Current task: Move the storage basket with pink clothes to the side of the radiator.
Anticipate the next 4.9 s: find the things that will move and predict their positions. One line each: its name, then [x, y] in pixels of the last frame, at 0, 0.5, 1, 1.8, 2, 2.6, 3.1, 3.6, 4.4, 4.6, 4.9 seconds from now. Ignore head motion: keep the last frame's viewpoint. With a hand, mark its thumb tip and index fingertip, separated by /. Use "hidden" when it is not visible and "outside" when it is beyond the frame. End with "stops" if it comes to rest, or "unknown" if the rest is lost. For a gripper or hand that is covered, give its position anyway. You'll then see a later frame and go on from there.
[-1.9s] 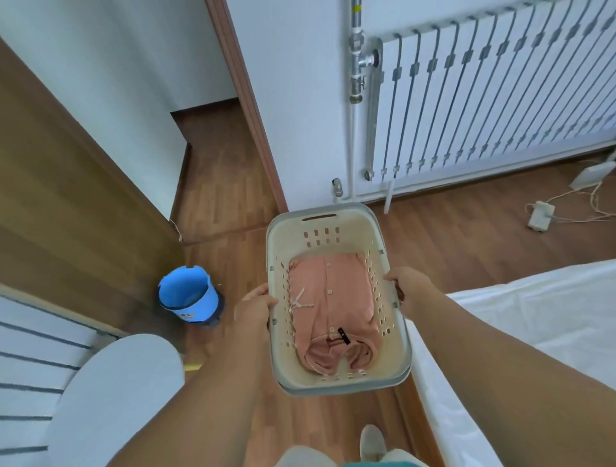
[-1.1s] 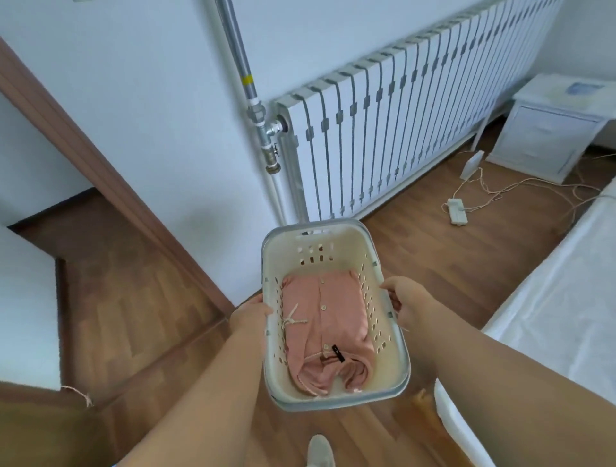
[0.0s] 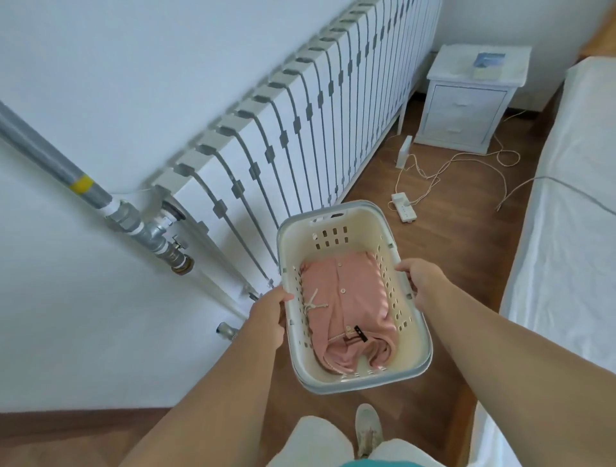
white basket with pink clothes: [348, 300] [367, 225] [388, 175] [414, 130] [406, 128] [406, 127] [417, 134] [398, 179] [372, 203] stops
left hand: [293, 302]/[294, 289] [316, 204]/[319, 200] [345, 157]/[352, 150] [379, 132]/[378, 123] [373, 130]/[373, 123] [381, 128]/[376, 126] [410, 147]/[404, 144] [390, 189]/[385, 188] [364, 209]/[358, 214] [366, 204]/[363, 203] [369, 180]/[363, 183]
right hand: [392, 269]/[396, 268] [412, 205]/[418, 204] [431, 161]/[433, 164] [441, 108]/[444, 105] [431, 106]/[433, 105] [425, 107]/[425, 105] [422, 110]/[422, 107] [400, 157]/[400, 158] [376, 184]/[375, 187] [375, 183]/[375, 184] [372, 164]/[371, 170]

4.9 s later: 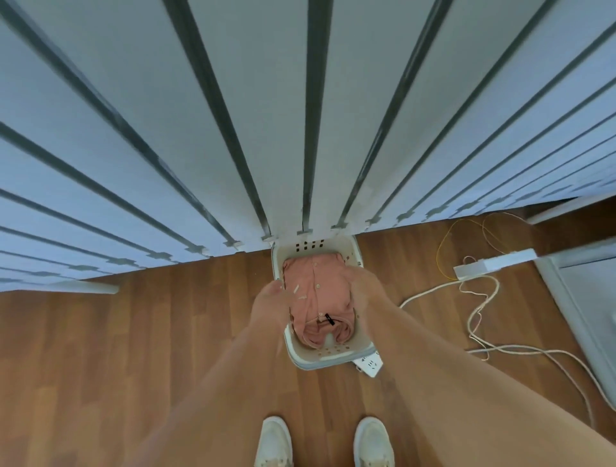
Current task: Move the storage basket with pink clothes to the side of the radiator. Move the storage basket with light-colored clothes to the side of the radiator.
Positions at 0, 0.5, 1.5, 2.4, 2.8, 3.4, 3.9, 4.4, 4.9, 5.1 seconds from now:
left hand: [295, 302]/[292, 288] outside unknown
right hand: [341, 278]/[336, 280] [5, 129]/[109, 240] unknown

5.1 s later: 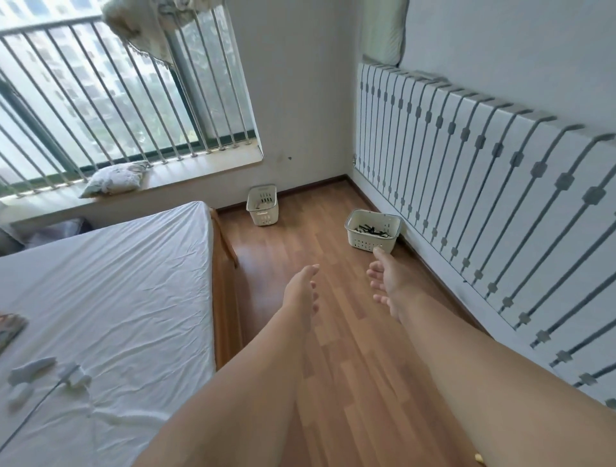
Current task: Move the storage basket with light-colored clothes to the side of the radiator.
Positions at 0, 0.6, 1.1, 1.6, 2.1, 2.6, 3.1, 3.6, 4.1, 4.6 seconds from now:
left hand: [319, 266]/[319, 272] [300, 200]/[299, 206] [290, 169]/[287, 182] [254, 145]/[253, 152] [242, 137]/[241, 145] [239, 119]/[239, 124] [238, 125]/[237, 127] [242, 148]/[243, 152] [249, 183]/[244, 187] [250, 199]/[249, 201]
right hand: [375, 249]/[365, 268] [340, 174]/[338, 190] [318, 149]/[314, 166] [281, 130]/[279, 144] [264, 122]/[264, 134] [262, 107]/[261, 118] [259, 114]/[260, 125] [262, 139]/[263, 149] [270, 173]/[272, 180] [272, 183]/[273, 194]

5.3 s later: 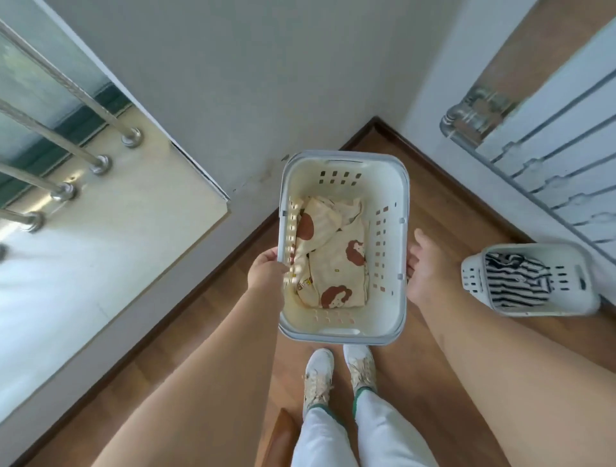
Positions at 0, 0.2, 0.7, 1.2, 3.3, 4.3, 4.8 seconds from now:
white basket with cream patterned clothes: [342, 248] [388, 240] [615, 355] outside hidden hidden hidden
left hand: [287, 278]/[289, 257] [319, 266]/[326, 239] [517, 349]/[549, 308] outside unknown
right hand: [412, 231]/[398, 242] [494, 241]/[472, 253] outside outside unknown

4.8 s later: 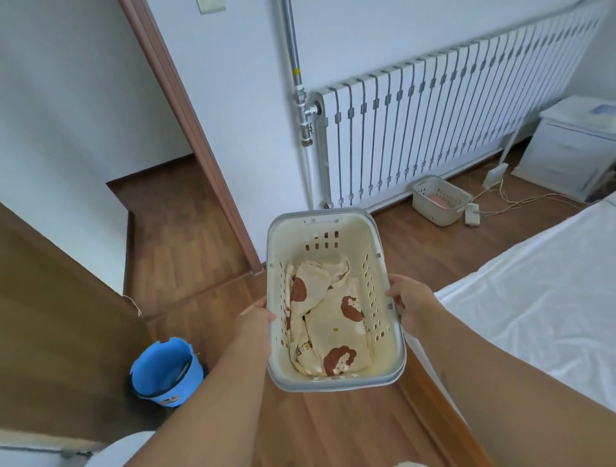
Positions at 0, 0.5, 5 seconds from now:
white basket with cream patterned clothes: [332, 303] [338, 256] hidden
left hand: [274, 326]/[276, 299] [293, 247]/[296, 232] unknown
right hand: [390, 302]/[376, 281] [381, 232]/[372, 220] unknown

